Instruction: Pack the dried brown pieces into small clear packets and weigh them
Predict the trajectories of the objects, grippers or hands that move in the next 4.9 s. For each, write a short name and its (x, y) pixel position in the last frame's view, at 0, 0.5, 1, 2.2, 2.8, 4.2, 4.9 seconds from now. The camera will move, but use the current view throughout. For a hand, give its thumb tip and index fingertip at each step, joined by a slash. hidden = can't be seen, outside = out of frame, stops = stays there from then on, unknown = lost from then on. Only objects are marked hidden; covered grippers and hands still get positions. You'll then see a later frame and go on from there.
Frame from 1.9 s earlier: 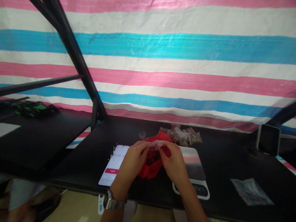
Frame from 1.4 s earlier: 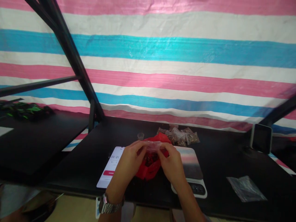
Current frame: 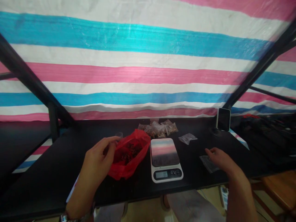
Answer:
small clear zip packet: hidden hidden (168, 129) (135, 156) (130, 153) (128, 146) (147, 133)
flat stack of empty clear packets: (210, 163) (204, 156) (199, 149) stops
left hand: (116, 142)/(121, 140) (112, 143)/(117, 140) (111, 145)/(117, 141) (138, 151)/(134, 164) (134, 159)/(128, 171) (124, 150)/(130, 145) (118, 145)/(122, 142)
right hand: (203, 148)/(204, 152) (190, 138)/(189, 135) (174, 127)/(173, 127) (131, 162)/(138, 165) (139, 156)/(140, 162) (134, 143)/(132, 139) (157, 132)/(160, 128)

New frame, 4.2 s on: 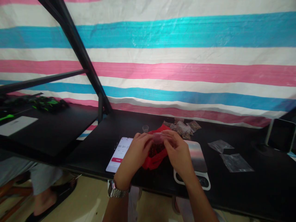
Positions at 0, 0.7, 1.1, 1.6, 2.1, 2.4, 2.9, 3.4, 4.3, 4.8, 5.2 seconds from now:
small clear zip packet: (157, 138) (178, 130) (223, 142) (215, 148) (220, 151) (220, 151) hidden hidden hidden hidden hidden
small clear zip packet: hidden hidden hidden hidden hidden hidden hidden (186, 128) (170, 140) (170, 141) (175, 145)
flat stack of empty clear packets: (236, 163) (236, 163) (236, 163) (236, 163) (251, 186) (233, 148) (228, 150) (224, 152) stops
left hand: (152, 141)/(157, 138) (148, 135)/(152, 134) (141, 135)/(144, 134) (143, 134)/(146, 133) (140, 134)/(143, 132) (142, 134)/(144, 132) (140, 133)/(144, 131) (155, 137)/(160, 138) (176, 143)/(171, 156) (174, 146)/(169, 157) (174, 148)/(168, 160)
right hand: (163, 137)/(161, 133) (188, 131)/(190, 127) (228, 147)/(233, 141) (218, 145)/(215, 140) (244, 175)/(240, 169) (233, 153)/(225, 137) (208, 139)/(201, 129) (190, 126)/(188, 128) (172, 149)/(177, 154) (176, 146)/(180, 153) (183, 144)/(186, 144)

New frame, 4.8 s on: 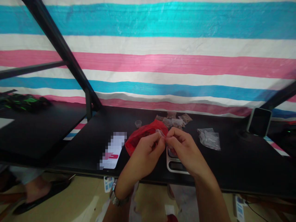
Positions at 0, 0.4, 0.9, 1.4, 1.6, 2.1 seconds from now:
small clear zip packet: (160, 134) (166, 137) (150, 132) (154, 130) (154, 130) (149, 133)
left hand: (165, 138)/(160, 149) (164, 140)/(160, 151) (147, 130)/(150, 138) (135, 129)/(137, 133) (136, 130)/(139, 132) (143, 131)/(148, 131)
right hand: (166, 138)/(171, 144) (173, 136)/(176, 135) (159, 126)/(154, 129) (158, 131)/(155, 126) (157, 130)/(154, 125) (154, 131)/(152, 128)

